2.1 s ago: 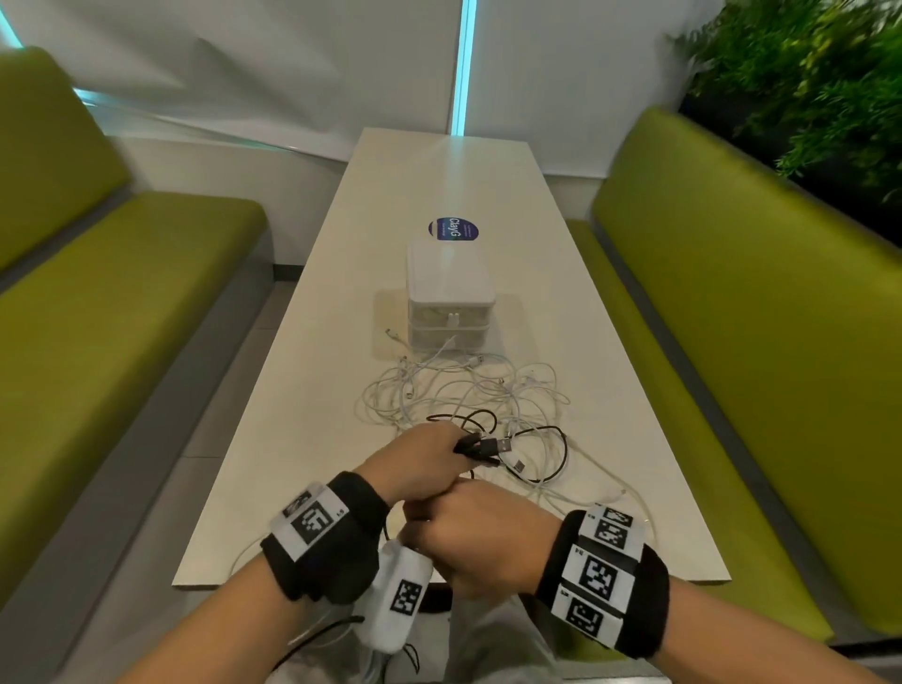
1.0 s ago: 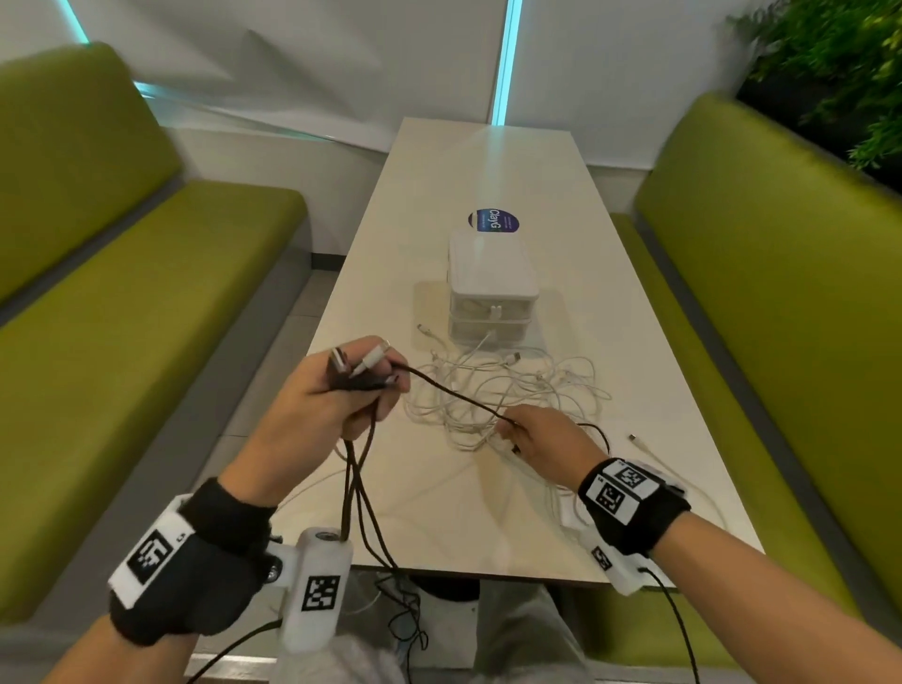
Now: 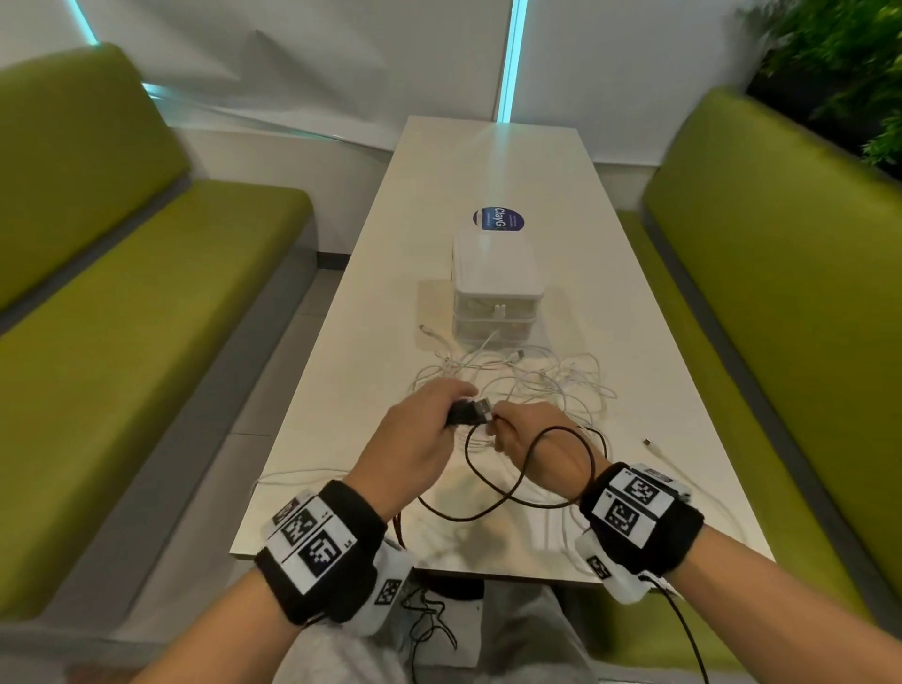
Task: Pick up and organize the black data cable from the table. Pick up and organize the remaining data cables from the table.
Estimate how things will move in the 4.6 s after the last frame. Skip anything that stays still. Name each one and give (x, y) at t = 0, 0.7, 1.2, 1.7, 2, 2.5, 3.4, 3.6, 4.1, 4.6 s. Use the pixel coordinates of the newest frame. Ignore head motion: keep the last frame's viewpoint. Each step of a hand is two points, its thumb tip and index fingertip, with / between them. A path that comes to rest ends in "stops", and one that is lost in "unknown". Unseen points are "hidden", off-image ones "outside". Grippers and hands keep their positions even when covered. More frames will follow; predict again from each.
bundle of black and white cables: (465, 413) (349, 336) (373, 367) (423, 449) (437, 478) (425, 413) (502, 381) (522, 389) (499, 396) (459, 417)
black data cable: (514, 487) (452, 399) (437, 484) (449, 572) (443, 619) (415, 580) hidden hidden hidden hidden
thick white data cable: (700, 487) (700, 487) (700, 487) (700, 487) (700, 487) (700, 487) (671, 560) (669, 566) (641, 590) (512, 563)
left hand: (442, 420)/(477, 390) (355, 334)/(372, 346) (395, 376)/(409, 388) (444, 474)/(432, 497) (452, 515)/(460, 535) (440, 430)/(466, 461) (549, 368)/(531, 443) (560, 377)/(550, 444) (522, 388)/(537, 438) (478, 402)/(494, 445)
right hand: (494, 419)/(492, 429) (500, 451)/(518, 475) (486, 553)/(479, 533) (488, 526)/(452, 521) (504, 635)/(477, 644) (486, 480)/(451, 471) (611, 458)/(588, 445) (676, 457)/(668, 450) (595, 413)/(603, 423) (468, 377)/(457, 395)

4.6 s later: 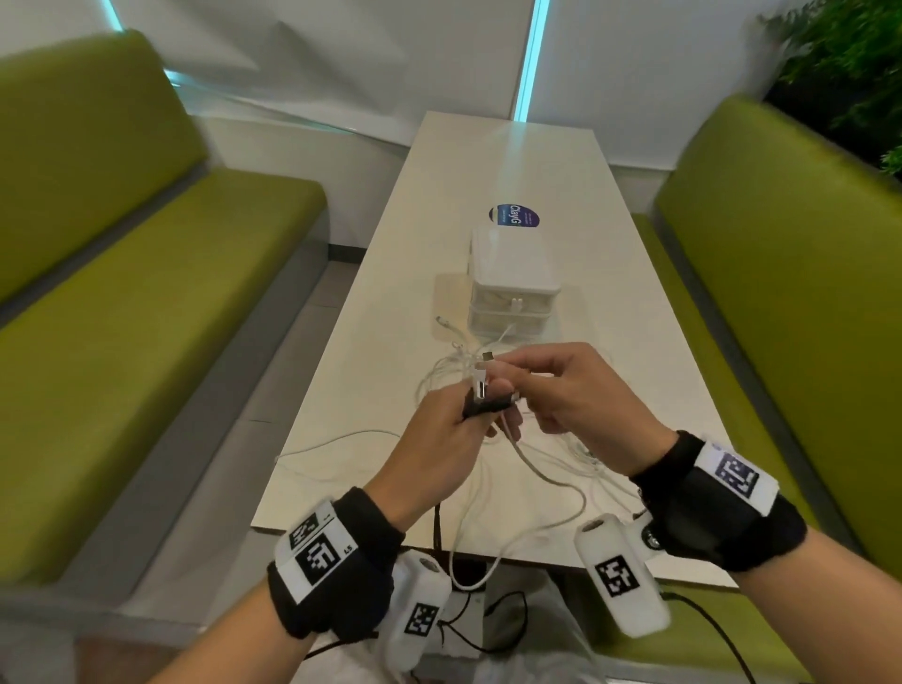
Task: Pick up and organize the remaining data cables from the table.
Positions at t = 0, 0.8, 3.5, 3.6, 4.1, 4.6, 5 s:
bundle of black and white cables: (483, 399) (255, 313) (41, 135) (54, 135) (119, 162) (350, 327) (446, 351)
thick white data cable: (550, 522) (363, 602) (349, 509) (354, 506) (365, 488) (408, 553) hidden
left hand: (502, 387)/(517, 427) (304, 286)/(332, 332) (108, 105)/(152, 149) (127, 103)/(165, 150) (184, 123)/(211, 186) (420, 304)/(410, 361) (501, 325)/(534, 347)
right hand: (496, 360)/(483, 378) (448, 544)/(460, 546) (414, 578)/(415, 661) (414, 578)/(420, 658) (408, 579)/(424, 632) (459, 521)/(463, 521) (573, 443)/(593, 440)

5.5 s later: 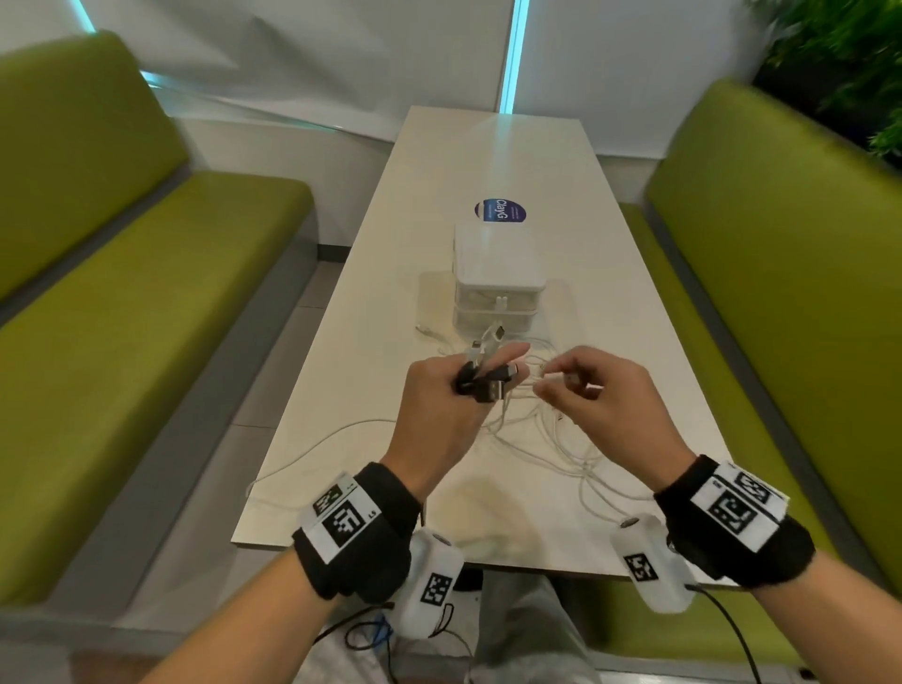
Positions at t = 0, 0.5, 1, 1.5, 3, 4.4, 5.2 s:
bundle of black and white cables: (482, 375) (474, 390) (400, 362) (244, 265) (439, 385) (451, 391) (406, 377)
white data cable: (550, 402) (496, 345) (440, 410) (395, 390) (470, 404) (479, 418) (448, 493)
left hand: (519, 366)/(518, 341) (479, 361)/(502, 364) (433, 351)/(443, 368) (290, 236)/(308, 288) (416, 384)/(446, 376) (438, 383)/(469, 369) (420, 377)/(449, 386)
right hand: (536, 383)/(543, 380) (520, 332)/(466, 336) (452, 366)/(434, 412) (448, 410)/(507, 438) (481, 398)/(503, 436) (481, 389)/(487, 422) (476, 524)/(449, 532)

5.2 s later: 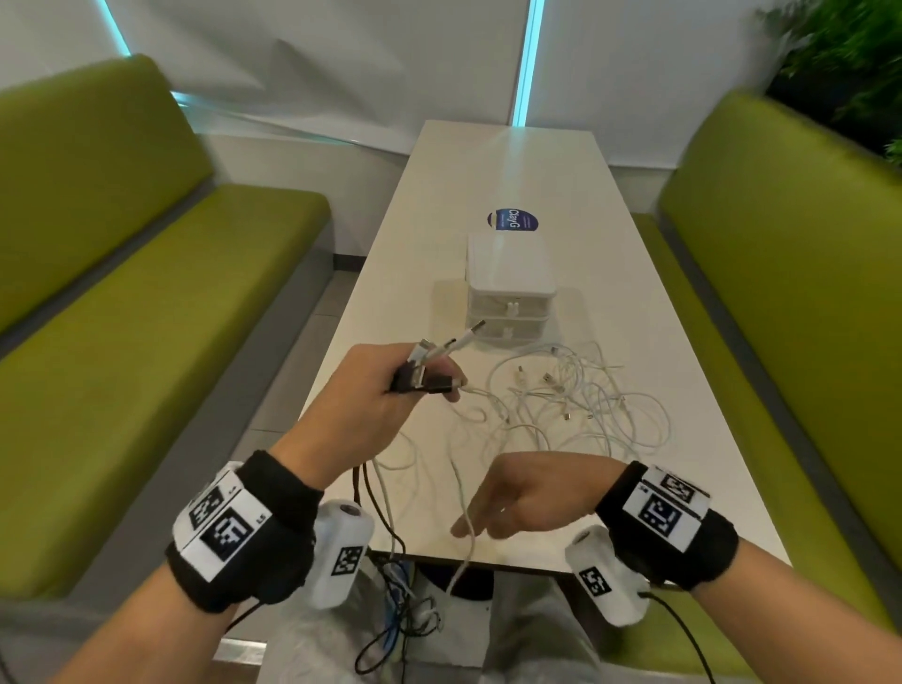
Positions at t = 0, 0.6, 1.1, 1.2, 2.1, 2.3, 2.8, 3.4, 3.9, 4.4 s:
bundle of black and white cables: (420, 375) (389, 337) (413, 334) (418, 332) (460, 344) (481, 348) (432, 318) (569, 399) (484, 393) (513, 394)
white data cable: (459, 487) (443, 430) (474, 464) (473, 460) hidden hidden hidden hidden hidden hidden
white data cable: hidden (500, 402) (467, 380) (471, 384) (493, 312) (485, 336) (469, 390) (516, 488) (504, 435) (492, 445)
left hand: (433, 375)/(461, 384) (423, 329)/(434, 355) (438, 340)/(460, 340) (448, 316)/(469, 318) (475, 316)/(480, 289) (498, 332)/(503, 363) (448, 286)/(479, 328) (549, 409)/(566, 379) (469, 400)/(475, 415) (478, 395)/(504, 366)
right hand: (487, 522)/(460, 529) (431, 532)/(417, 501) (474, 403)/(459, 393) (484, 390)/(481, 384) (518, 312)/(517, 320) (501, 326)/(498, 337) (506, 411)/(517, 452) (543, 434)/(544, 442) (507, 406)/(511, 415) (506, 406)/(502, 423)

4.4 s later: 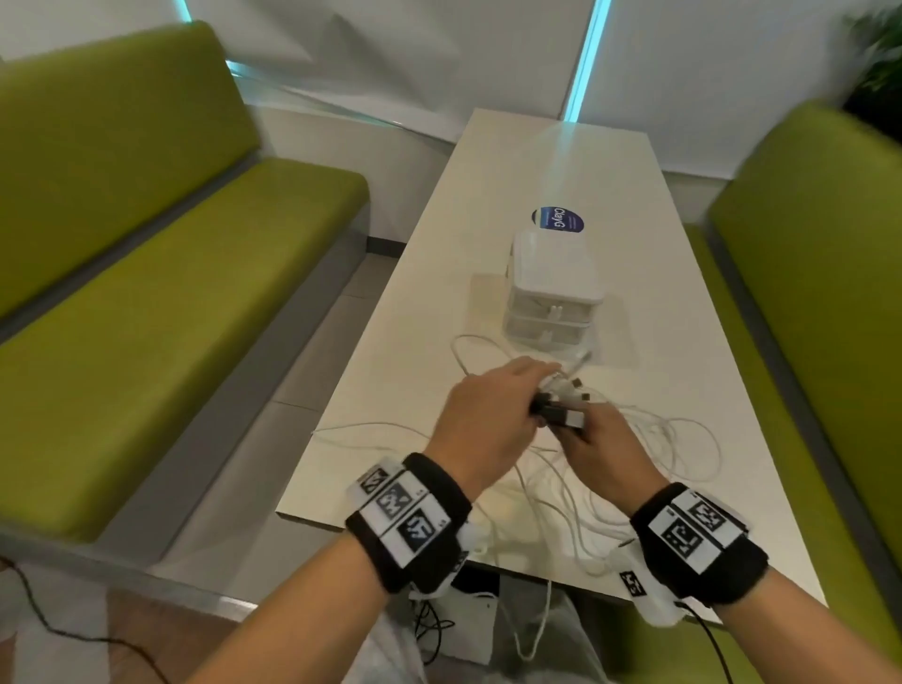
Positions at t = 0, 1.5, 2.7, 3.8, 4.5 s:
bundle of black and white cables: (558, 403) (360, 287) (456, 358) (519, 347) (524, 372)
white data cable: (543, 458) (514, 386) (524, 564) hidden hidden
white data cable: hidden hidden (584, 403) (580, 418) (580, 364)
left hand: (522, 400)/(551, 373) (370, 273)/(392, 281) (507, 339)/(540, 399) (557, 347)/(572, 375) (518, 385)/(540, 404)
right hand: (545, 413)/(540, 431) (562, 439)/(571, 488) (528, 581)/(522, 587) (530, 437)/(522, 442) (549, 384)/(528, 347)

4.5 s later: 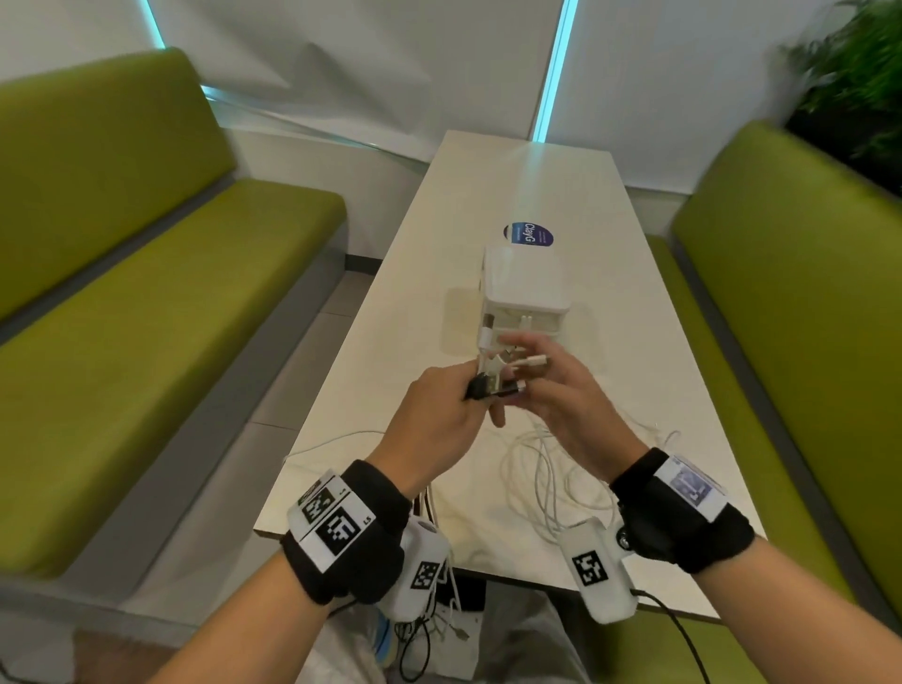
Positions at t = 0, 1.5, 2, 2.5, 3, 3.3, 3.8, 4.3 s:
bundle of black and white cables: (490, 378) (390, 334) (505, 398) (434, 350) (518, 412) (525, 424) (411, 341) (414, 351)
white data cable: (530, 364) (488, 363) (535, 387) (516, 366) (545, 396) (556, 424) (508, 385) (519, 384)
left hand: (486, 390)/(507, 408) (387, 347)/(411, 348) (486, 403)/(517, 333) (434, 342)/(443, 361) (487, 418)/(517, 393) (530, 431)/(554, 437) (429, 349)/(447, 332) (433, 328)/(447, 338)
right hand: (514, 388)/(493, 353) (538, 387)/(567, 425) (518, 403)/(527, 442) (541, 395)/(554, 435) (528, 403)/(541, 435) (545, 431)/(550, 455) (543, 411)/(560, 448) (548, 389)/(547, 428)

